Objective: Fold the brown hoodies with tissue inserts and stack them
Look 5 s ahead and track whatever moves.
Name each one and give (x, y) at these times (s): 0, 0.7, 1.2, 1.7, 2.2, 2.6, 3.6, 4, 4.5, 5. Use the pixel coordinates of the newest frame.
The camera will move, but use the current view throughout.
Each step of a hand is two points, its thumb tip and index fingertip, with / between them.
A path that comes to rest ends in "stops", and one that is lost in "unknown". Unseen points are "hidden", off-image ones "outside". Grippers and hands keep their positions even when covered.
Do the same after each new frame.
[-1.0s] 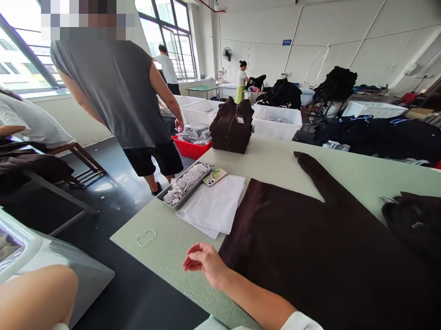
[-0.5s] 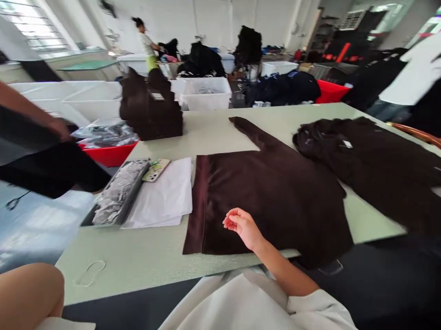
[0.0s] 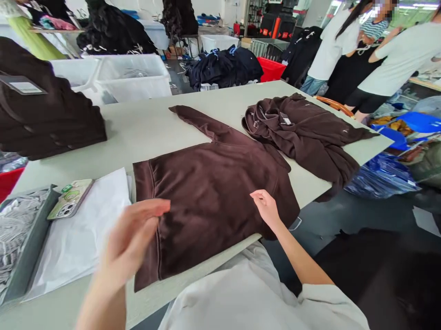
brown hoodie: (214, 197) (229, 182) (216, 190) stops
white tissue sheet: (86, 225) (86, 225) (86, 225) (89, 223) (91, 219) (93, 219) (218, 198) (208, 181) (204, 180) (204, 180)
right hand: (252, 194)/(250, 194) (245, 188)/(243, 177) (244, 188)/(243, 177) (243, 187)/(242, 176) (243, 186)/(242, 176) (243, 185)/(243, 177) (228, 187)/(222, 182) (217, 163)/(210, 156) (205, 183)/(201, 175) (205, 183)/(202, 174)

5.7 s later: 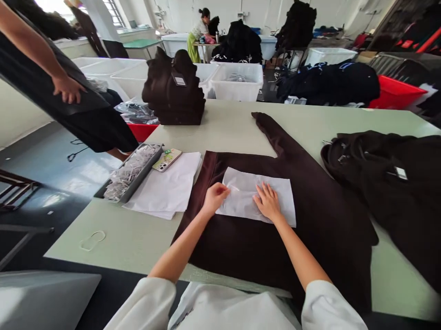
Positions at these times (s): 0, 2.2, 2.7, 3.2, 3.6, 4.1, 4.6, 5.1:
brown hoodie: (272, 225) (272, 225) (272, 217) (271, 210) (268, 207) (269, 200) (266, 198) (269, 202)
small white desiccant packet: (230, 187) hidden hidden (252, 195) stops
right hand: (256, 196)/(257, 186) outside unknown

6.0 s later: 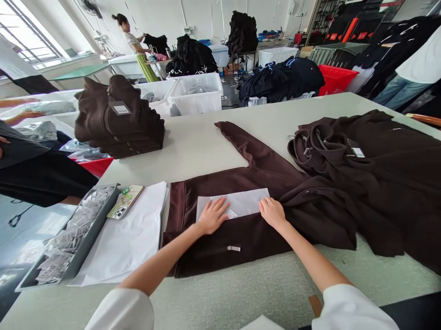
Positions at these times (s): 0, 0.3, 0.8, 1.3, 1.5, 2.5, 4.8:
left hand: (224, 213)/(228, 202) (197, 181)/(189, 178) (184, 214)/(186, 215) (183, 224)/(185, 229) (192, 210)/(192, 203) (229, 217)/(228, 204) unknown
right hand: (260, 202)/(263, 206) (260, 197)/(263, 199) (253, 176)/(253, 175) (258, 208)/(262, 211) (250, 207)/(255, 210) (294, 205)/(287, 188) (316, 225)/(309, 214)

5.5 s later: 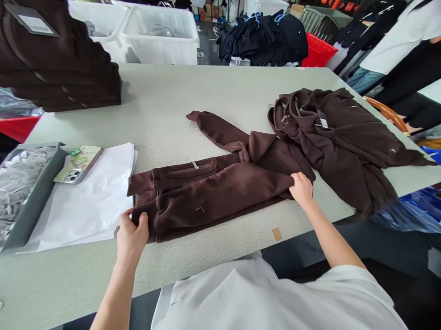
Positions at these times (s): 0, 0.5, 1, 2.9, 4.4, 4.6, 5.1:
brown hoodie: (224, 188) (223, 190) (230, 186) (233, 184) (227, 189) (227, 190) (232, 191)
left hand: (144, 214)/(137, 210) (141, 209)/(138, 211) (146, 209)/(128, 202) unknown
right hand: (295, 182)/(292, 176) (282, 183)/(274, 176) (273, 195)/(263, 186) (322, 248)/(318, 247) (248, 189)/(245, 187) (246, 185)/(245, 185) (249, 186)/(241, 183)

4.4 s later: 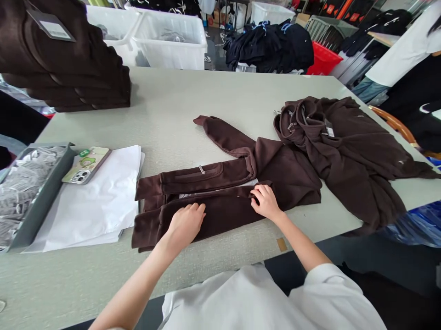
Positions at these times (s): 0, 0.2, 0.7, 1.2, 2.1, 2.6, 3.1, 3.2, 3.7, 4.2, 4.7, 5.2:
brown hoodie: (231, 194) (231, 196) (236, 196) (240, 192) (240, 195) (235, 201) (232, 195) (238, 193) (230, 203) (235, 206) (243, 202) (245, 201)
left hand: (203, 212)/(205, 210) (216, 196)/(219, 189) (205, 208)/(206, 207) (193, 200)/(190, 201) (172, 199)/(183, 195) (204, 178)/(207, 175) (226, 146)/(227, 146) (225, 163)/(226, 163) (209, 173)/(198, 164) (186, 183)/(177, 183) (181, 181)/(177, 178) (233, 188)/(234, 192)
right hand: (254, 197)/(250, 195) (252, 192)/(250, 193) (255, 194)/(246, 191) (260, 184)/(259, 185) (250, 179)/(247, 182) (250, 190)/(249, 191) (250, 191)/(248, 191) (264, 176)/(258, 171) (286, 159)/(279, 159) (284, 167)/(280, 163) (254, 183)/(254, 185) (252, 181)/(257, 186)

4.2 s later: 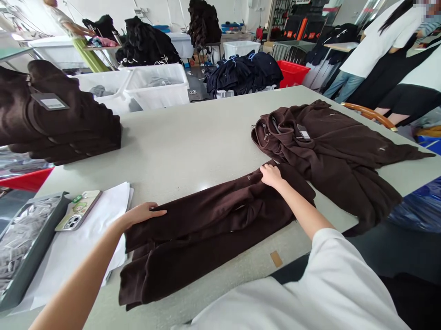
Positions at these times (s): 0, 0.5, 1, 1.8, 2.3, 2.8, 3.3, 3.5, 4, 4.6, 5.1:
brown hoodie: (220, 225) (223, 221) (224, 220) (232, 220) (219, 219) (200, 229) (216, 223) (221, 224) (226, 221) (229, 220) (230, 219)
left hand: (166, 212)/(160, 213) (160, 211)/(157, 208) (214, 207)/(216, 211) (225, 206)/(230, 204) (82, 308)/(91, 301) outside (159, 232)/(157, 222) (125, 229)/(126, 229) (128, 225)/(123, 223) (138, 225)/(131, 233) (140, 229)/(142, 231)
right hand: (264, 176)/(261, 173) (234, 198)/(236, 200) (232, 196)/(240, 200) (233, 197)/(235, 199) (237, 195)/(241, 193) unknown

